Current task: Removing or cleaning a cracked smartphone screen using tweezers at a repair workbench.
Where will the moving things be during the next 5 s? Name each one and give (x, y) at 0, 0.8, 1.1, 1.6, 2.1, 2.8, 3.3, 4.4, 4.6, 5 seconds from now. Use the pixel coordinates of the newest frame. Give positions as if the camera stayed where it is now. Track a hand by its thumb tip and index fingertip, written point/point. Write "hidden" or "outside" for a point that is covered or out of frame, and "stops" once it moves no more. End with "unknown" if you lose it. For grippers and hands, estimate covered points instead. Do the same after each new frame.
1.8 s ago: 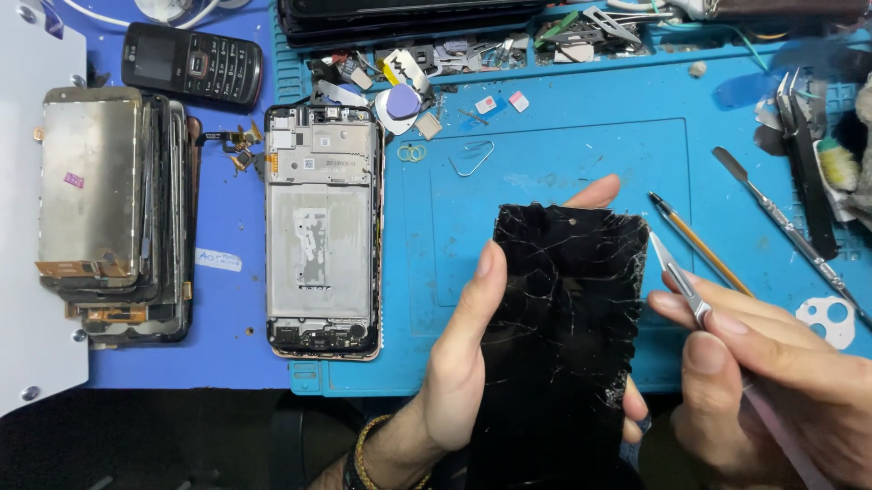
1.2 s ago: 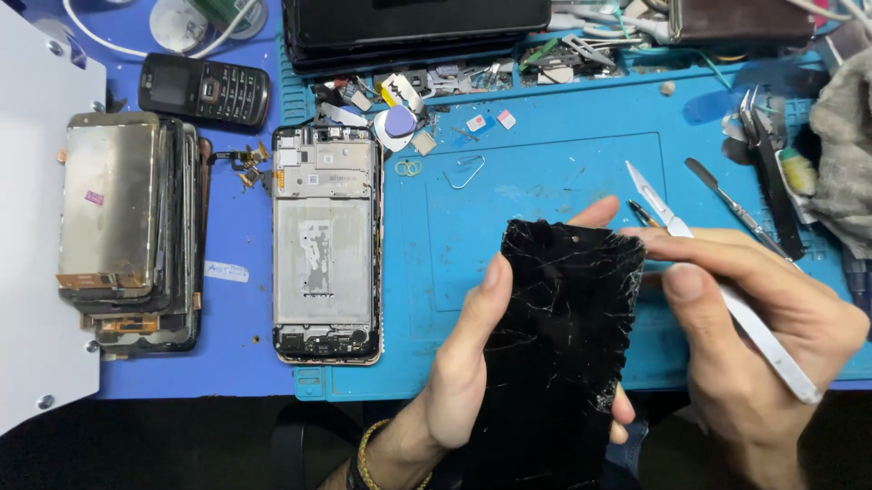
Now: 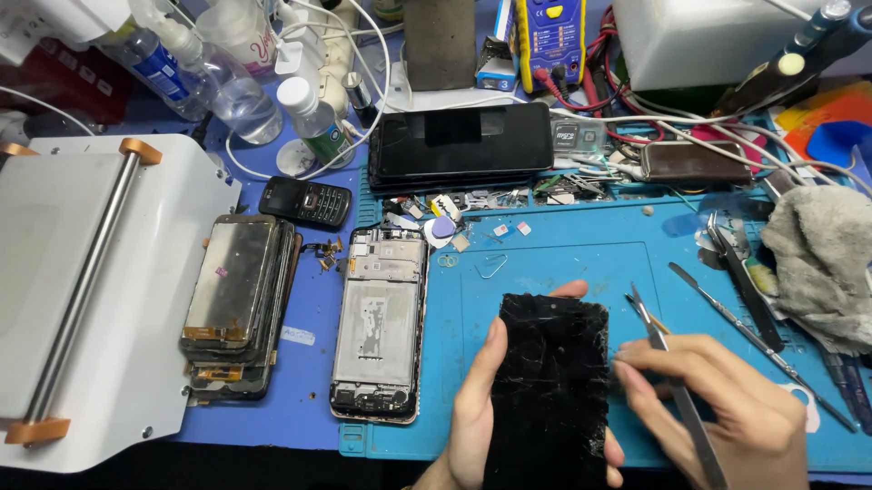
cracked black smartphone screen: (550, 402) (551, 403) (554, 409) (563, 418) (538, 409) (534, 406) (551, 422) (558, 425) (562, 429) (565, 421)
silver metal scalpel: (679, 388) (758, 320) (740, 368) (741, 357) (712, 363) (712, 364) (741, 367) (737, 374) (732, 380) (730, 378)
left hand: (492, 315)/(582, 290) (494, 311)/(577, 303) (497, 322)/(590, 332) (504, 335)/(597, 357) (473, 328)/(576, 337) (463, 324)/(559, 305) (486, 334)/(581, 343) (500, 346)/(599, 370) (506, 344)/(612, 399) (513, 344)/(603, 360)
right hand: (627, 372)/(634, 349) (816, 357)/(751, 317) (716, 351)/(718, 339) (750, 366)/(721, 361) (677, 350)/(686, 348) (642, 351)/(660, 342) (741, 361)/(718, 357) (735, 375)/(728, 371) (729, 377)/(731, 373) (726, 373)/(726, 366)

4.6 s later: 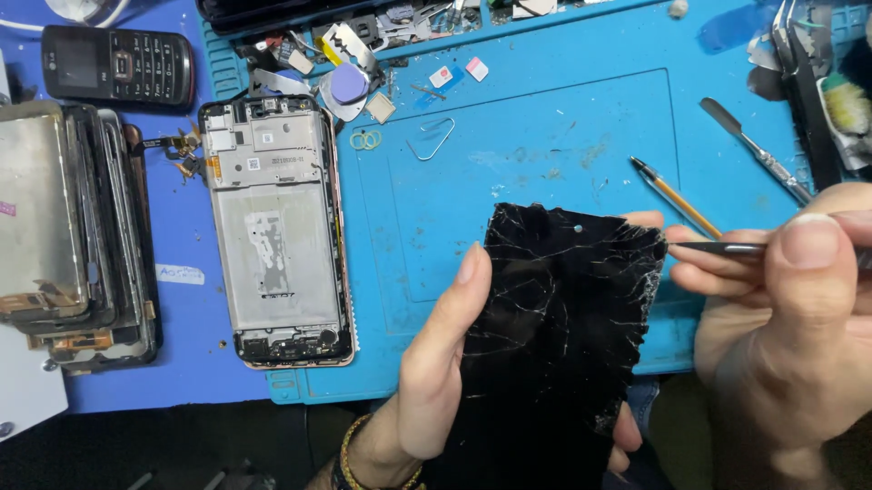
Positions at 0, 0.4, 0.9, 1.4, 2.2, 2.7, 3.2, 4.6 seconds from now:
cracked black smartphone screen: (549, 354) (557, 357) (565, 363) (578, 373) (581, 378) (558, 370) stops
silver metal scalpel: (811, 253) (810, 252) (811, 254) (819, 257) (825, 258) (840, 296) (851, 248) (862, 217)
left hand: (463, 241)/(621, 294) (474, 247)/(619, 250) (491, 268)/(622, 248) (517, 274)/(630, 233) (514, 282)/(641, 258) (495, 249)/(632, 262) (508, 239)/(662, 268) (494, 245)/(627, 254)
right hand: (810, 252)/(807, 240) (810, 248)/(804, 230) (814, 254)/(802, 245) (809, 256)/(809, 246) (801, 242)/(812, 249) (811, 290)/(815, 276) (834, 249)/(814, 250) (828, 208)/outside

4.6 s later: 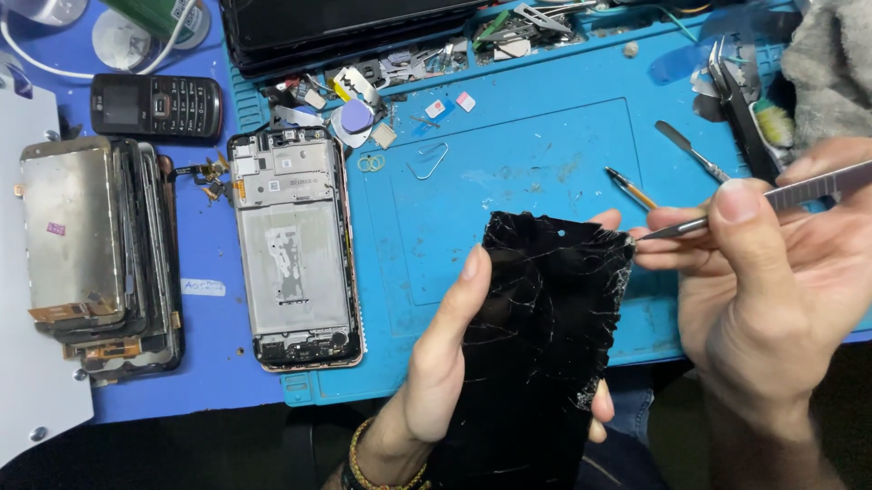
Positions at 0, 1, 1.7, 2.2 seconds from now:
cracked black smartphone screen: (534, 351) (545, 348) (557, 354) (542, 363)
silver metal scalpel: (770, 201) (806, 125) (792, 84) (861, 157)
left hand: (474, 240)/(589, 246) (485, 245)/(608, 239) (503, 238)/(630, 263) (478, 239)/(629, 232)
right hand: (742, 195)/(781, 179) (718, 187)/(744, 144) (726, 172)/(708, 116) (792, 186)/(786, 184)

